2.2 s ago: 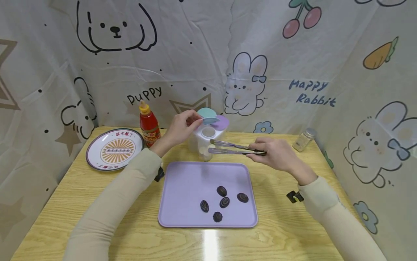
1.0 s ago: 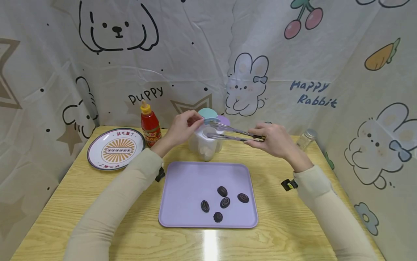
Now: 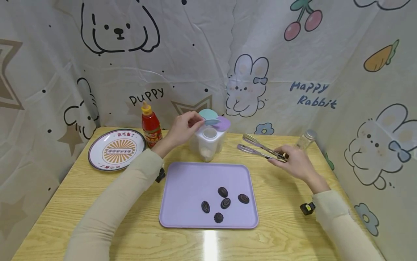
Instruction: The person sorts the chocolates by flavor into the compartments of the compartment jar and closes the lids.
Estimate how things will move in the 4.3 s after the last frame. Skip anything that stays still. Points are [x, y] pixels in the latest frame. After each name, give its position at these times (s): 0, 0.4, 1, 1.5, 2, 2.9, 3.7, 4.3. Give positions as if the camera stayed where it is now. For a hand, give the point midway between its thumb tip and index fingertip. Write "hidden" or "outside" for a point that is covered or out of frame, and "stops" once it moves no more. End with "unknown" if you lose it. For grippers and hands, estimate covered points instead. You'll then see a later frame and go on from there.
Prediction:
metal tongs with black grips: [263, 151] [267, 154] [270, 156] [271, 158] [274, 161] stops
left hand: [203, 122] [203, 122] [203, 122] [203, 122] [203, 122] [203, 127] [203, 133] [204, 136]
right hand: [269, 155] [273, 158] [275, 161] [274, 164] [273, 153] [220, 129] [214, 135] [212, 139]

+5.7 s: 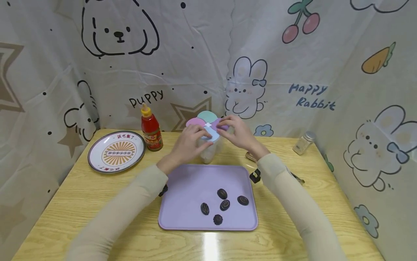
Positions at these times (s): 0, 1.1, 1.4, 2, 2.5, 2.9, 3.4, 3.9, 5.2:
left hand: [211, 141] [200, 137] [196, 135] [199, 136] [198, 135] [200, 135] [199, 135] [200, 132] [204, 125]
right hand: [217, 129] [218, 134] [218, 139] [218, 139] [214, 141] [211, 141] [211, 138] [218, 134] [248, 140]

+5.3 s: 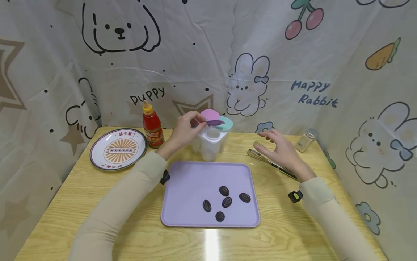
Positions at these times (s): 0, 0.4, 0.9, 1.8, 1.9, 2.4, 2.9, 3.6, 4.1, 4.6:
metal tongs with black grips: [273, 161] [273, 161] [273, 159] [272, 157] [272, 156] [269, 159] [273, 179] [272, 200] [270, 201] [267, 197]
right hand: [255, 141] [272, 153] [275, 161] [275, 161] [276, 160] [274, 163] [277, 183] [277, 204] [275, 203] [273, 200]

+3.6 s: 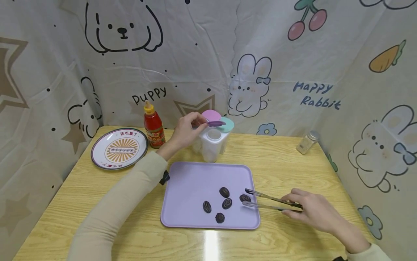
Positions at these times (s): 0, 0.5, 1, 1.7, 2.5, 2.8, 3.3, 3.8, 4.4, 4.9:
metal tongs with black grips: [274, 202] [271, 203] [268, 198] [262, 172] [243, 138] [239, 136] [240, 136] [250, 143] [259, 169] [253, 186]
dark oval chocolate: [245, 199] [245, 199] [243, 195] [235, 168] [217, 133] [214, 132] [208, 156] stops
right hand: [279, 206] [277, 205] [274, 202] [268, 177] [250, 143] [247, 140] [248, 141] [258, 149] [265, 173] [259, 188]

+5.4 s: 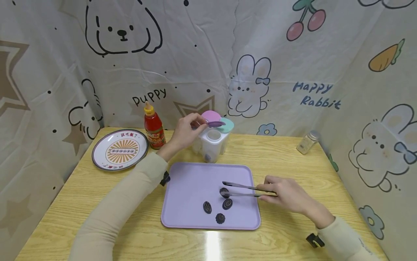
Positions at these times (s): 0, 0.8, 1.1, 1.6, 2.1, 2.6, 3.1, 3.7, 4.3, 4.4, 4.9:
metal tongs with black grips: [250, 191] [249, 190] [250, 191] [252, 187] [255, 162] [248, 143] [239, 136] [238, 135] [248, 145] [251, 148] [255, 174]
dark oval chocolate: [224, 193] [225, 190] [226, 191] [227, 187] [228, 159] [220, 139] [215, 133] [215, 132] [212, 154] stops
right hand: [256, 192] [255, 193] [256, 194] [259, 189] [262, 166] [256, 147] [247, 140] [247, 140] [256, 149] [258, 152] [263, 176]

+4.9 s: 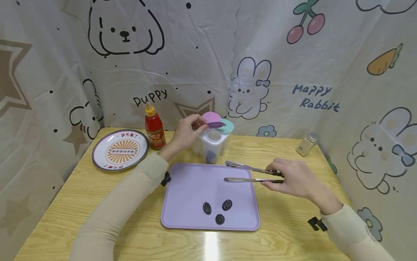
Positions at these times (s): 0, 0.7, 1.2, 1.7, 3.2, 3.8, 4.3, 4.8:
metal tongs with black grips: [255, 175] [254, 199] [252, 203] [250, 201] [250, 163] [245, 141] [239, 136] [237, 136]
dark oval swirl chocolate: [227, 205] [227, 205] [227, 205] [227, 201] [224, 160] [220, 137] [216, 132] [215, 133]
right hand: [263, 177] [262, 202] [260, 205] [260, 203] [258, 167] [254, 148] [249, 142] [248, 142]

